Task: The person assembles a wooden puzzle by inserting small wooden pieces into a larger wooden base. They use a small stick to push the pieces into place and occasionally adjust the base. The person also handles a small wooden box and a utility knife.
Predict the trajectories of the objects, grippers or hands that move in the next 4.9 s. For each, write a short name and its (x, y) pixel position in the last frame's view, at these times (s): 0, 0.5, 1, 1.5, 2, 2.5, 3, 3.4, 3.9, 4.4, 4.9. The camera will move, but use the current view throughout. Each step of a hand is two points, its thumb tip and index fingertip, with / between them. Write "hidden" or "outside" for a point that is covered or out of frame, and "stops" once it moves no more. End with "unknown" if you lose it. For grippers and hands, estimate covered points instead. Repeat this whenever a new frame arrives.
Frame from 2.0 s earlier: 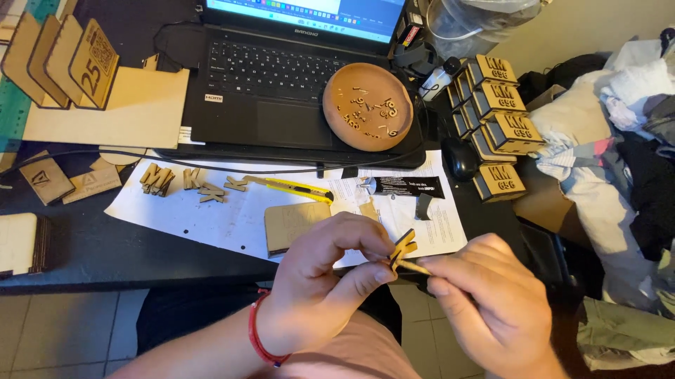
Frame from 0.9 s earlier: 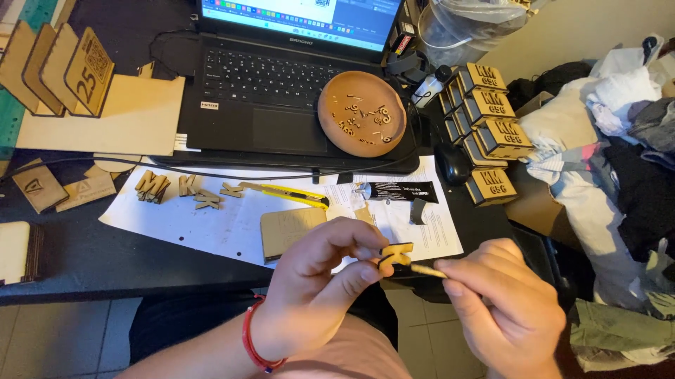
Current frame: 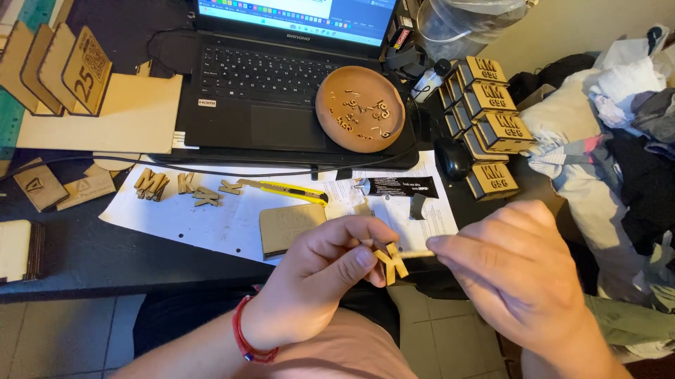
wooden letter K: (392, 263) (397, 272) (376, 248) (337, 233) (308, 223) (286, 214) (284, 204) (283, 200) (285, 210) (284, 211) (280, 188)
thin wooden stick: (417, 254) (420, 254) (427, 281) (383, 240) (341, 235) (299, 234) (297, 240) (297, 248) (294, 247) (293, 246) (303, 252)
left hand: (371, 253)/(393, 241) (377, 262)/(400, 251) (355, 240)/(374, 225) (273, 222)/(274, 218) (287, 205)/(278, 208) (277, 200)/(278, 193) (282, 210)/(280, 197) (282, 204)/(279, 196) (281, 202)/(278, 195) (284, 203)/(278, 196) (264, 194)/(277, 193)
right hand: (449, 260)/(435, 242) (447, 256)/(433, 241) (446, 274)/(437, 262) (394, 241)/(386, 241) (351, 230)/(341, 229) (311, 226)/(303, 227) (310, 226)/(305, 234) (305, 242)/(307, 240) (299, 237)/(309, 242) (300, 239)/(308, 240) (307, 244)/(315, 241)

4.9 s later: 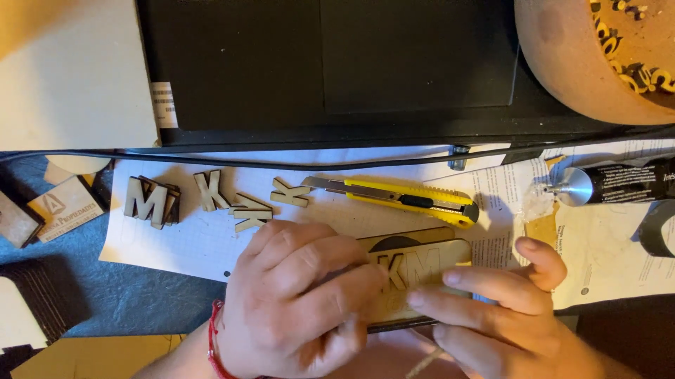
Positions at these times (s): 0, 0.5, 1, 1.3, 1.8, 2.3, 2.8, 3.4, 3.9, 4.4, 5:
thin wooden stick: (424, 363) (411, 352) (410, 348) (412, 349) (411, 352) (412, 346) (424, 358) (414, 351) (410, 344) (410, 339) outside
left hand: (357, 302)/(385, 275) (384, 284)/(392, 258) (387, 282)/(388, 255) (379, 280)/(384, 250) (389, 290)/(387, 262) (394, 287)/(384, 262) (377, 288)/(383, 257) (377, 289)/(378, 253) (387, 283)/(390, 263) (387, 278)/(387, 260) (300, 325)/(307, 314)
right hand: (431, 343)/(446, 337) (439, 335)/(433, 328) (429, 337)/(438, 328) (436, 333)/(438, 329) (442, 347)/(436, 331) (440, 339)/(439, 328) (441, 345)/(442, 335) (440, 349)/(440, 333) (429, 343)/(435, 328) (436, 333)/(438, 323) outside/(557, 365)

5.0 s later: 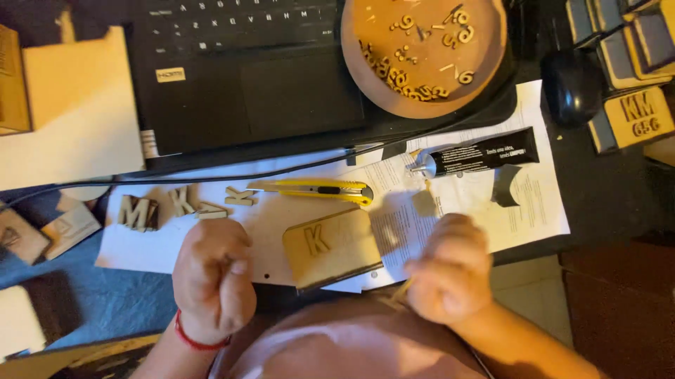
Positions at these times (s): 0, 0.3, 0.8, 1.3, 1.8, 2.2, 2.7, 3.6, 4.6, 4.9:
thin wooden stick: (402, 290) (443, 204) (430, 191) (428, 189) (426, 188) (426, 187) (423, 188) (491, 180) (419, 264) (404, 281)
wooden letter M: (134, 212) (134, 212) (134, 212) (134, 212) (134, 212) (136, 222) (104, 224) (263, 238) hidden hidden
left hand: (235, 260)/(242, 256) (189, 264)/(214, 268) (192, 251)/(200, 242) (209, 232)/(205, 217) (154, 258)/(159, 233) (119, 247)/(121, 213) (118, 249)/(101, 215) (246, 263)/(250, 246) (259, 270)/(234, 259) (252, 280)/(247, 269)
right hand: (419, 274)/(408, 265) (452, 216)/(456, 206) (445, 211)/(443, 203) (441, 209)/(439, 199) (433, 208)/(434, 195) (433, 203)/(433, 191) (432, 204)/(428, 203) (517, 216)/(495, 206) (437, 283)/(430, 272) (420, 300)/(419, 292)

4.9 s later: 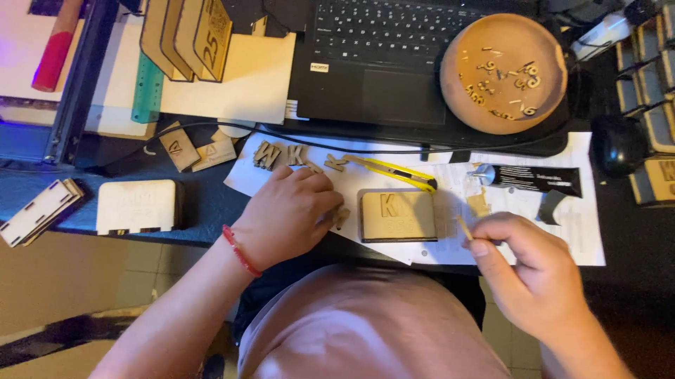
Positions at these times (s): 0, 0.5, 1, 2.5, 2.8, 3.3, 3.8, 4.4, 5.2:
thin wooden stick: (465, 230) (423, 228) (442, 233) (473, 239) (478, 229) (473, 255) (482, 256) (474, 268) (487, 247)
wooden letter M: hidden (391, 220) (407, 230) (436, 232) (436, 238) (435, 238) (439, 243) (444, 247) (446, 246)
left hand: (341, 216)/(335, 210) (383, 241)/(390, 199) (395, 255)/(404, 216) (418, 260)/(437, 218) (416, 260)/(433, 225) (418, 262)/(433, 222) (419, 263)/(436, 227) (423, 265)/(443, 233) (427, 268)/(448, 230)
right hand: (477, 244)/(475, 242) (447, 241)/(443, 240) (466, 244)/(465, 243) (499, 251)/(500, 248) (506, 242)/(510, 240) (503, 266)/(508, 258) (514, 264)/(517, 258) (508, 271)/(511, 265) (511, 262)/(515, 257)

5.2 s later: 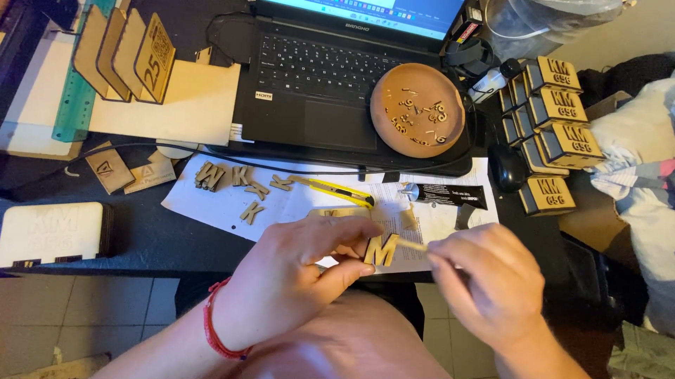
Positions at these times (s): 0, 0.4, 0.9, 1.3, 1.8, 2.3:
thin wooden stick: (412, 245) (420, 238) (419, 258) (394, 260) stops
left hand: (365, 268)/(380, 232) (364, 269)/(380, 234) (373, 275)/(374, 237) (378, 278)/(373, 242) (381, 281)/(373, 247) (379, 284)/(378, 246)
right hand: (431, 256)/(433, 252) (441, 247)/(445, 243) (438, 265)/(439, 259) (411, 274)/(415, 271) (406, 285)/(414, 284) (406, 275)/(412, 273)

